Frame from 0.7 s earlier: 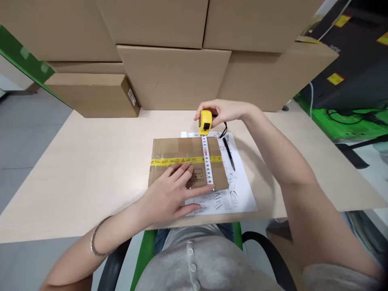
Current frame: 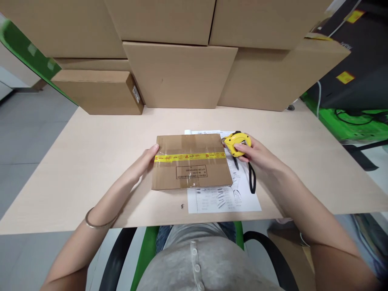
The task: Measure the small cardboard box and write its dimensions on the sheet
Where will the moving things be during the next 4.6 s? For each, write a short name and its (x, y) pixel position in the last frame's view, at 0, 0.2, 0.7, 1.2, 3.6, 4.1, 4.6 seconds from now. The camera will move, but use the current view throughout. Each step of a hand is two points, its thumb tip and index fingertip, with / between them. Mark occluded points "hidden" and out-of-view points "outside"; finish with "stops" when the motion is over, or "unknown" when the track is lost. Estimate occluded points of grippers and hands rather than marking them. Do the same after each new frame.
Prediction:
small cardboard box with yellow tape: (192, 162) (192, 162) (197, 159) (201, 157) hidden hidden (195, 162)
yellow tape measure: (245, 137) (257, 143) (194, 135) (236, 135) (193, 164) stops
black pen: (235, 158) (235, 158) hidden hidden (269, 166) (270, 169) (243, 150)
left hand: (153, 142)/(164, 144) (151, 152)/(159, 132) (166, 188)/(146, 142) (166, 186)/(159, 154) unknown

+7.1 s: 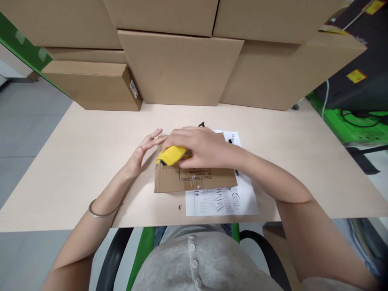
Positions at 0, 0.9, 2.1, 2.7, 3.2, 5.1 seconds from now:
small cardboard box with yellow tape: (195, 164) (195, 164) (194, 161) (198, 159) (200, 157) (192, 168)
yellow tape measure: (173, 154) (215, 118) (243, 147) (193, 136) (215, 140) (197, 163)
left hand: (141, 148)/(163, 141) (208, 205)/(223, 187) (159, 148)/(171, 142) (168, 186)/(143, 139) (166, 183)/(155, 148) (163, 148)/(166, 142)
right hand: (182, 159)/(166, 154) (219, 126)/(208, 121) (238, 151)/(240, 149) (186, 155)/(185, 129) (212, 154)/(206, 137) (233, 137)/(236, 145)

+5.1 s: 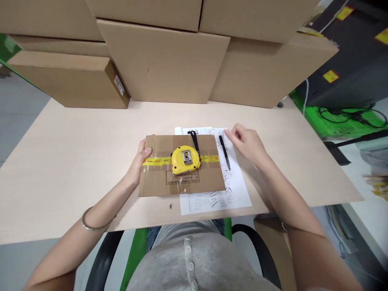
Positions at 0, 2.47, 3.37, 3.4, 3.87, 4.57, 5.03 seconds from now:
yellow tape measure: (186, 160) (186, 160) (186, 160) (186, 160) (178, 158) (210, 148) (237, 151)
black pen: (224, 152) (254, 175) (223, 158) stops
right hand: (221, 134)/(224, 142) (228, 171)/(236, 174) (219, 146)/(228, 156) (219, 142)/(225, 151) (171, 173)/(171, 149) (202, 159)/(201, 146) (228, 160)/(230, 148)

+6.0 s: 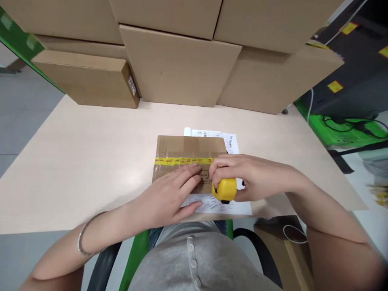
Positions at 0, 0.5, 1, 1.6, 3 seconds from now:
small cardboard box with yellow tape: (191, 165) (191, 165) (191, 165) (193, 163) (200, 154)
yellow tape measure: (225, 189) (212, 123) (217, 130) (240, 145) (265, 139)
left hand: (202, 205)/(204, 182) (202, 208)/(218, 190) (203, 208)/(218, 191) (156, 143)/(166, 140) (165, 183)/(160, 146)
right hand: (228, 189)/(219, 190) (215, 130)/(205, 126) (212, 132)/(202, 127) (235, 145)/(237, 145) (256, 150)/(256, 140)

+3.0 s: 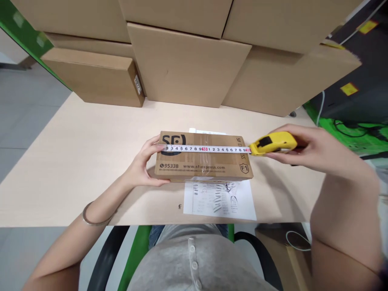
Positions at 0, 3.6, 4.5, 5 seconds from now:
small cardboard box with yellow tape: (204, 156) hidden (192, 167) (192, 167)
yellow tape measure: (274, 143) (200, 170) (167, 152) (241, 156)
right hand: (263, 155)/(263, 144) (231, 167)/(247, 179) (161, 165)/(156, 143) (231, 167)/(230, 156)

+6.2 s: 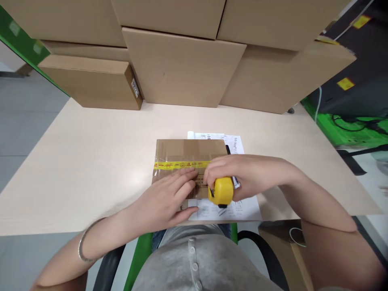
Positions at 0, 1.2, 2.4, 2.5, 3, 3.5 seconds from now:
small cardboard box with yellow tape: (191, 168) (191, 168) (200, 159) (201, 158) (201, 158) (200, 178)
yellow tape measure: (222, 191) hidden (185, 144) (229, 142) (271, 142) (174, 142)
left hand: (199, 212)/(197, 190) (172, 177)/(171, 156) (166, 185)/(158, 150) (166, 184)/(161, 152) (166, 185)/(162, 150) (166, 163)/(165, 135)

